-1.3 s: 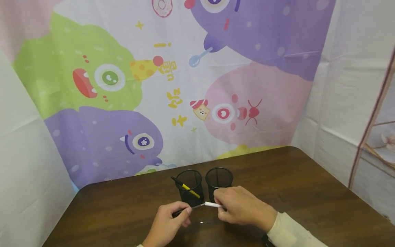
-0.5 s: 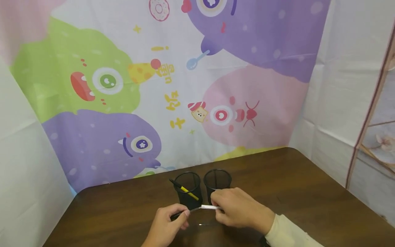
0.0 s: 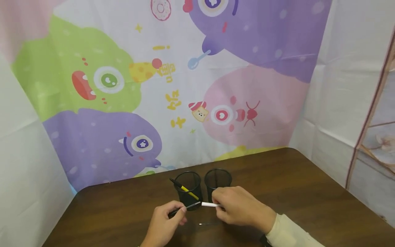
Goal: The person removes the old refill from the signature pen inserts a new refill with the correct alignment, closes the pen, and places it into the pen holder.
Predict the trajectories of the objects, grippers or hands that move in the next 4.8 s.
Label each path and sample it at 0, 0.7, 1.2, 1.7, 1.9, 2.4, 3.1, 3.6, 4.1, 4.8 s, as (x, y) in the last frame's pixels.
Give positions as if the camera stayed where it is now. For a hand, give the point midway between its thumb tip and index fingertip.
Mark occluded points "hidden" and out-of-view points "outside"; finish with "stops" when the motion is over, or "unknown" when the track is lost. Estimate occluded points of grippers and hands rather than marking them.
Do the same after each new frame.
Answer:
white pen barrel: (210, 204) (209, 205) (209, 204) (207, 204) (206, 205) (206, 204) (203, 206) stops
right hand: (217, 202) (214, 203) (214, 201) (211, 201) (210, 202) (209, 202) (207, 203) (205, 203) stops

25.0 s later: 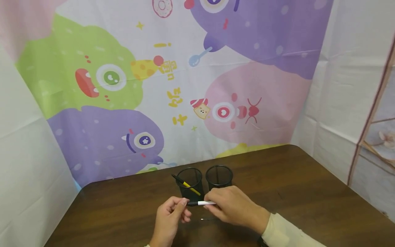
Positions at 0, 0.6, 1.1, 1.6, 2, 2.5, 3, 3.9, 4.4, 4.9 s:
black pen grip section with refill: (191, 204) (192, 202) (192, 202) (193, 202) (192, 201) (191, 202) (192, 200) (193, 197) (194, 193) (191, 190)
left hand: (186, 197) (185, 198) (186, 199) (187, 197) (192, 198) (196, 199) (196, 198) (198, 196) (198, 191) (194, 188)

